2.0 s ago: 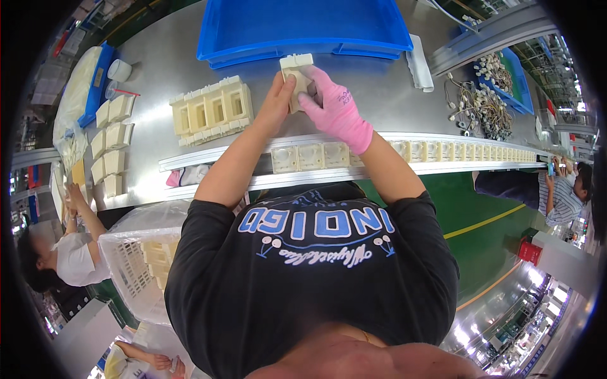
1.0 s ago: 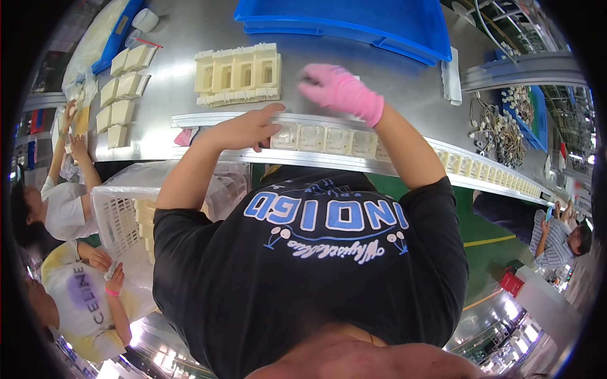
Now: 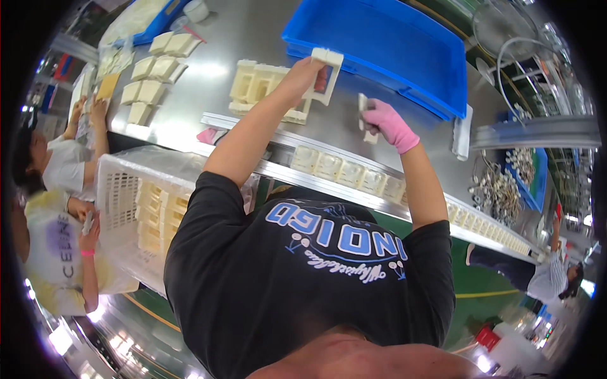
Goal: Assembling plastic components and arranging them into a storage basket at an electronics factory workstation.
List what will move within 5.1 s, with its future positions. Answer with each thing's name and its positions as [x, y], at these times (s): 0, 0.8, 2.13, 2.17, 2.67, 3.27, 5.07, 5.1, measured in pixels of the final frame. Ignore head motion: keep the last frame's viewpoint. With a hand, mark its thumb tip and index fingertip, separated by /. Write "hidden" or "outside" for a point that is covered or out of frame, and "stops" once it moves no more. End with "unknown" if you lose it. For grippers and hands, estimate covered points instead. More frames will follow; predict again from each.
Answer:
cream plastic housing: [303, 159] [303, 159] [307, 159] [308, 159] [349, 174] stops
cream plastic housing: [323, 76] [351, 99] [286, 152] [287, 152] [326, 167] stops
cream plastic housing: hidden [303, 100] [303, 100] [303, 100] [306, 108] [312, 103] [354, 99] [353, 99]
small cream cover plate: [371, 135] [371, 135] [371, 135] [371, 135] [375, 131] [368, 120] [355, 105] [354, 105]
left hand: [327, 66]/[331, 67] [346, 91]/[353, 90] [284, 137]/[283, 124] [287, 138]/[285, 124] [313, 106]/[323, 102] [308, 91]/[312, 89] [347, 91]/[355, 88] [347, 91]/[355, 88]
right hand: [363, 116]/[365, 111] [355, 112]/[363, 94] [323, 147]/[323, 133] [329, 149]/[328, 135] [378, 124]/[384, 123] [357, 133]/[358, 123] [357, 114]/[371, 91] [357, 114]/[370, 90]

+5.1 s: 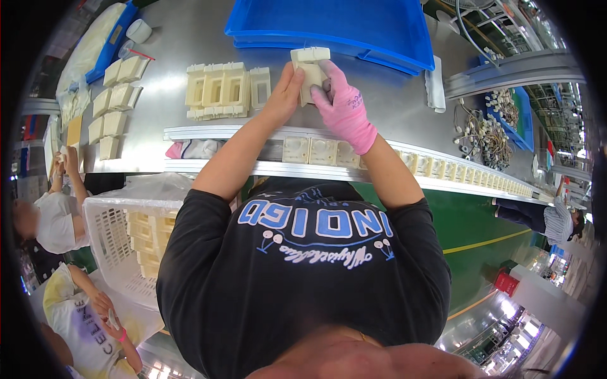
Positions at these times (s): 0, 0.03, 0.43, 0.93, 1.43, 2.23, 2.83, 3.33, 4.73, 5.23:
cream plastic housing: [310, 75] [309, 75] [306, 80] [264, 148] [268, 149] [268, 149] [268, 149] [268, 149] hidden hidden
white basket of cream housings: [136, 237] [136, 237] [136, 237] [136, 237] [136, 237] [136, 237] [136, 237] [136, 237] [153, 285] [139, 282]
left hand: [300, 68]/[309, 63] [300, 68]/[310, 63] [313, 78]/[313, 75] [245, 110]/[248, 111] [276, 126]/[273, 104] [221, 126]/[213, 109] [220, 131]/[217, 113] [229, 134]/[224, 111] [210, 226]/[206, 222] [208, 231]/[206, 232]
right hand: [316, 90]/[325, 62] [316, 90]/[324, 62] [330, 85]/[326, 64] [256, 141]/[260, 133] [318, 135]/[316, 116] [323, 152]/[320, 129] [334, 144]/[340, 120] [368, 148]/[374, 135] [171, 205]/[163, 197] [172, 201]/[169, 195]

